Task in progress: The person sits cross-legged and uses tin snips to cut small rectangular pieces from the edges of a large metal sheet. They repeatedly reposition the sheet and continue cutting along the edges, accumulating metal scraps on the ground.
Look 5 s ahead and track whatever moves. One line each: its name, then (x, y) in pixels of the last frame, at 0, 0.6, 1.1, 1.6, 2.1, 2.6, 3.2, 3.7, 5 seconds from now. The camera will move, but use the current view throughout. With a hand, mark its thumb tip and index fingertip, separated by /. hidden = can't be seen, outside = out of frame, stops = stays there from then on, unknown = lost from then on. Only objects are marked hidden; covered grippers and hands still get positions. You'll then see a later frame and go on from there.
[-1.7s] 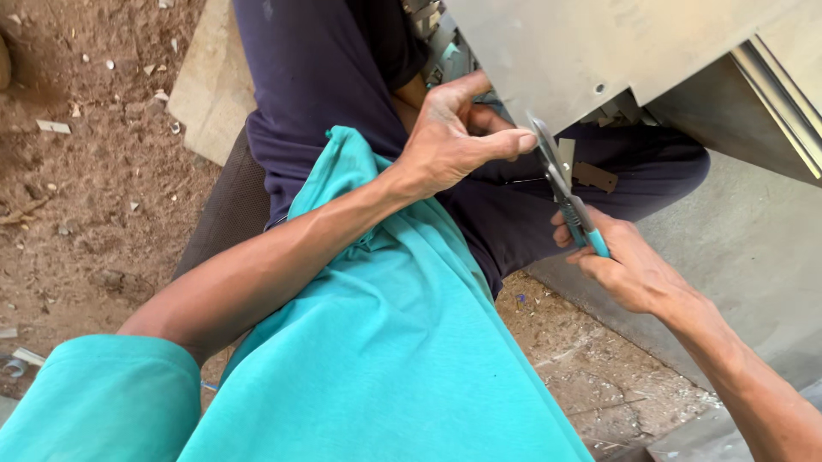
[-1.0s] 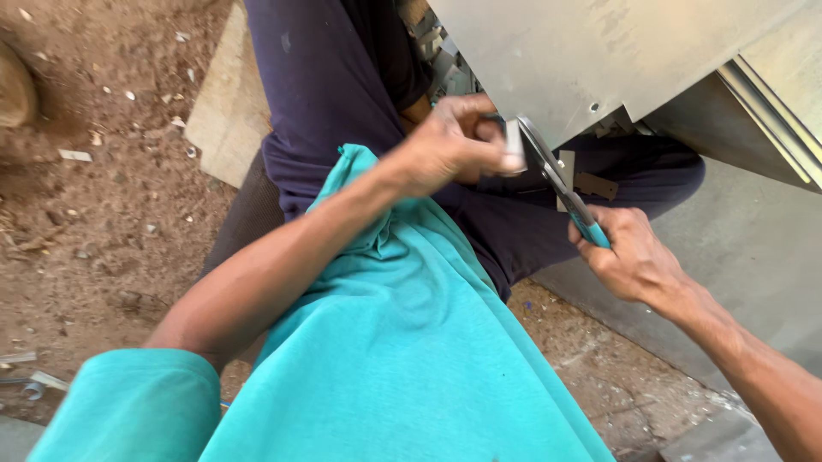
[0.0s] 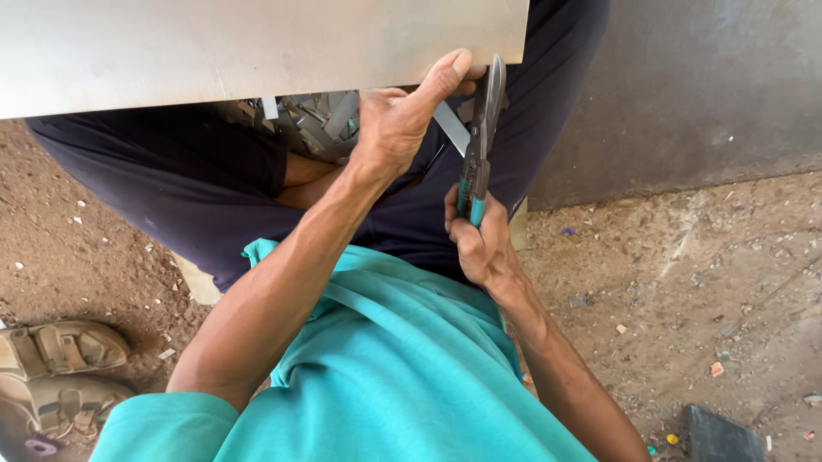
tin snips with teal handles: (479, 148) (468, 186) (416, 148) (424, 154) (486, 129) (479, 152) (396, 196) (320, 172) (362, 99)
large smooth metal sheet: (276, 45) (255, 62) (251, 68) (227, 66) (220, 59) (266, 48) (178, 129) (167, 153) (133, 148)
left hand: (450, 69)/(459, 59) (255, 102)/(264, 102) (295, 94)/(317, 82) (401, 66)/(411, 55) (405, 36)/(418, 38) (418, 140)/(394, 72) (243, 128)/(258, 115) (216, 165)/(236, 142) (271, 48)/(300, 53)
right hand: (460, 224)/(452, 212) (481, 242)/(462, 216) (470, 211)/(456, 199) (403, 234)/(395, 205) (508, 188)/(516, 182) (483, 216)/(476, 209) (451, 241)/(438, 234) (418, 205)/(397, 194) (448, 131)/(454, 130)

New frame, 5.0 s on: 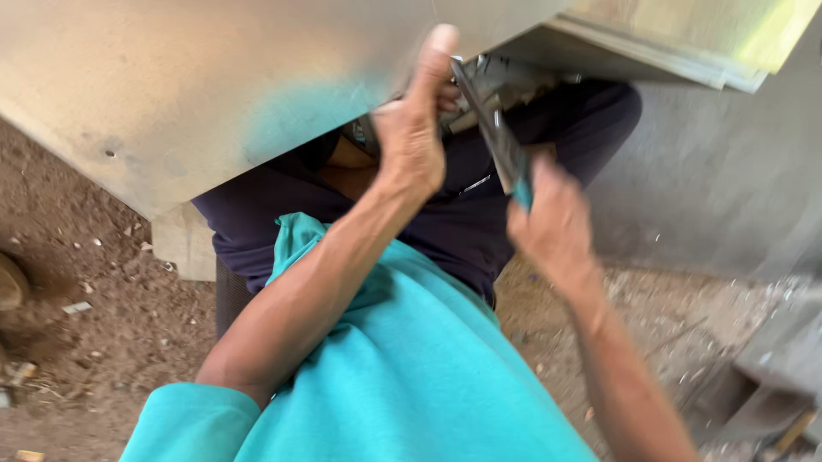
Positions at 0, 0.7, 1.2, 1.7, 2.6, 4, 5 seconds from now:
tin snips with teal handles: (498, 141) (453, 238) stops
large smooth metal sheet: (244, 77) (262, 31) (262, 31) (262, 31) (262, 31) (450, 65) (444, 34)
narrow metal strip: hidden (490, 151) (426, 88) hidden hidden hidden hidden
left hand: (445, 62)/(445, 70) (457, 84)/(455, 70) (395, 157)/(393, 128) (306, 194)/(305, 174) (311, 198)/(313, 182) (433, 149)/(429, 150) (522, 146)/(503, 169)
right hand: (531, 191)/(535, 191) (497, 164)/(511, 137) (418, 114)/(416, 71) (360, 128)/(301, 90) (348, 132)/(297, 84) (517, 189)/(520, 177) (591, 186)/(585, 180)

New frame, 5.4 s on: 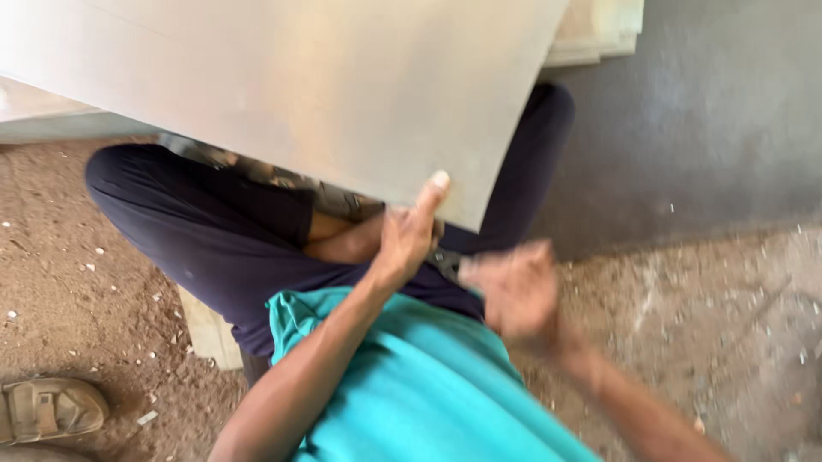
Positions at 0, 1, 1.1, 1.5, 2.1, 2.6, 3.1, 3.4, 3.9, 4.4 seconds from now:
tin snips with teal handles: (448, 263) (448, 263) (456, 256) (519, 302) (513, 250) (501, 287) (438, 216) (429, 209) (427, 206) (410, 205)
large smooth metal sheet: (321, 83) (370, 110) (381, 114) (354, 113) (363, 132) (461, 129) (381, 91) (378, 92) (381, 81) (361, 98)
left hand: (436, 168)/(437, 181) (339, 153)/(347, 147) (346, 156)/(357, 155) (508, 169)/(509, 167) (530, 182)/(528, 178) (460, 204)/(455, 195) (301, 237)/(307, 229) (291, 241)/(301, 233) (315, 233)/(321, 241) (333, 228)/(330, 234)
right hand: (491, 196)/(474, 186) (493, 283)/(495, 239) (502, 297)/(501, 261) (515, 327)/(509, 314) (526, 303)/(507, 283) (502, 332)/(490, 335) (449, 291)/(420, 267) (436, 278)/(409, 264) (426, 261)/(426, 263) (411, 251)/(410, 247)

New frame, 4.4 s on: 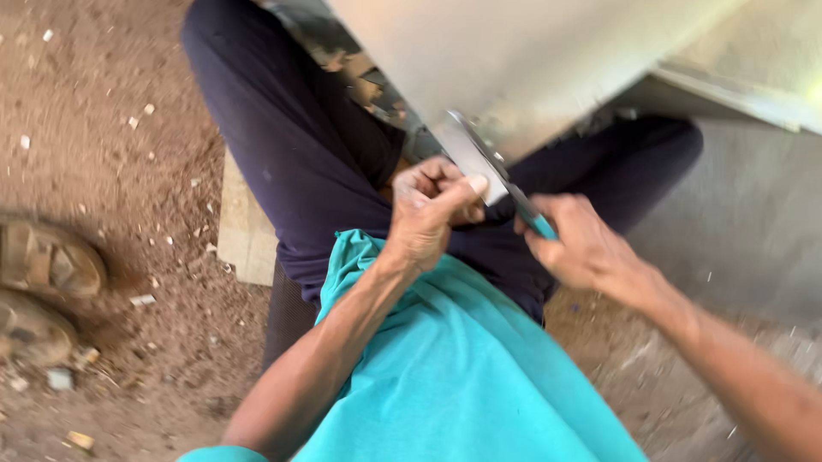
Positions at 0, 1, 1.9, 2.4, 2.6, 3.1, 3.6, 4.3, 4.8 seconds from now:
tin snips with teal handles: (507, 186) (564, 215) (396, 150) (513, 171) (559, 214) (579, 200) (581, 192) (472, 194) (479, 121)
large smooth metal sheet: (514, 58) (517, 17) (307, 63) (395, 37) (466, 28) (545, 13) (537, 11) (371, 45) (376, 41)
left hand: (473, 180)/(462, 184) (496, 189)/(471, 161) (262, 170)/(246, 128) (367, 91)/(373, 97) (549, 122)/(549, 126) (630, 132)/(625, 133) (621, 133)/(620, 129) (382, 117)/(349, 93) (351, 119)/(363, 101)
right hand: (530, 237)/(524, 232) (580, 260)/(561, 240) (448, 195)/(428, 186) (523, 232)/(495, 214) (522, 273)/(509, 236) (542, 247)/(538, 212) (540, 240)/(533, 224) (498, 243)/(490, 241) (520, 177)/(496, 162)

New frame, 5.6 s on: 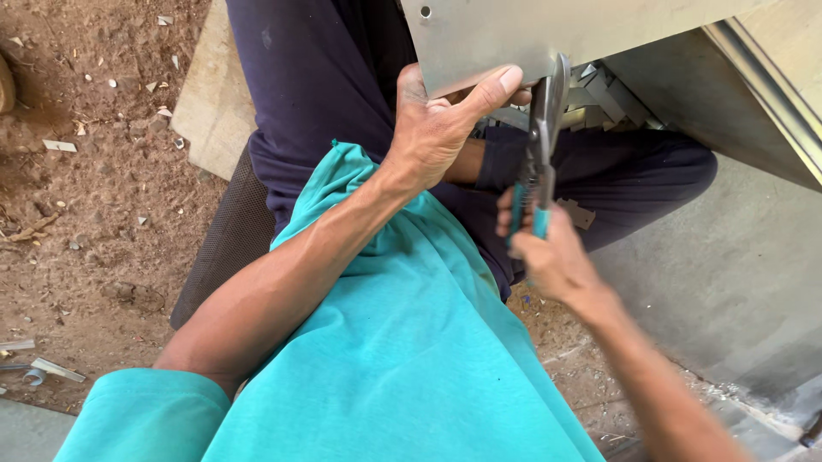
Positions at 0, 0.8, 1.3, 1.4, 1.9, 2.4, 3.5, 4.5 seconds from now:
tin snips with teal handles: (542, 154) (580, 137) (525, 149) (523, 148) (503, 163) (504, 233) (462, 248) (462, 248)
large smooth metal sheet: (539, 32) (533, 39) (525, 51) (520, 56) (559, 59) outside outside hidden
left hand: (509, 76)/(516, 65) (500, 76)/(502, 70) (519, 85)/(516, 82) (519, 84)/(517, 84) (476, 95)/(478, 78) outside outside outside
right hand: (524, 238)/(509, 207) (612, 197)/(599, 193) (499, 242)/(490, 220) (504, 230)/(495, 219) (502, 250)/(491, 221) (516, 304)/(525, 278) outside (698, 220)/(746, 191)

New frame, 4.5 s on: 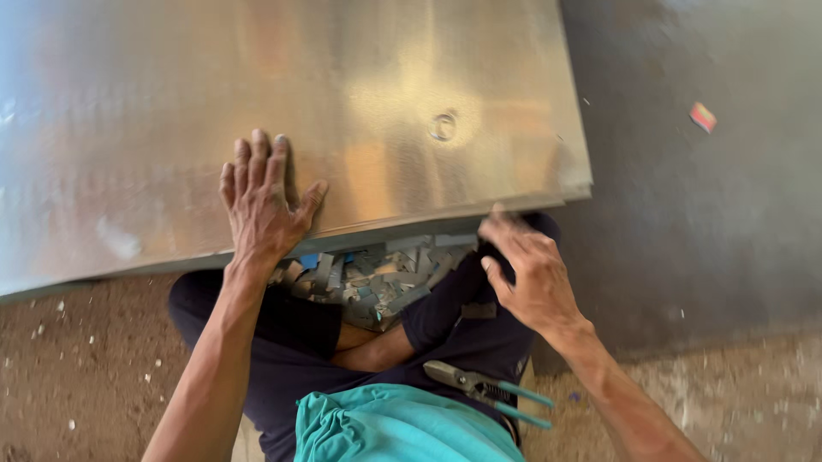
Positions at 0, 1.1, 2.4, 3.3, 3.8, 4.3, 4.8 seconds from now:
tin snips with teal handles: (484, 389) (484, 389) (484, 389) (491, 354) (474, 318) (460, 320) (463, 305)
large mottled galvanized metal sheet: (295, 115) (353, 207) (370, 221) (355, 271) (276, 332) (259, 350) (295, 296)
small notched metal template: (479, 309) (496, 283) hidden (479, 291) stops
left hand: (319, 189)/(276, 142) (433, 246)/(494, 218) (440, 254)/(491, 219) (365, 291)/(368, 292) (348, 373)/(337, 340) (349, 374)/(365, 363) (320, 332)/(328, 322)
right hand: (490, 262)/(490, 228) (499, 284)/(504, 276) (483, 254)/(488, 242) (521, 384)/(519, 373) (494, 373)/(477, 358) (483, 365)/(466, 348) (478, 341)/(478, 334)

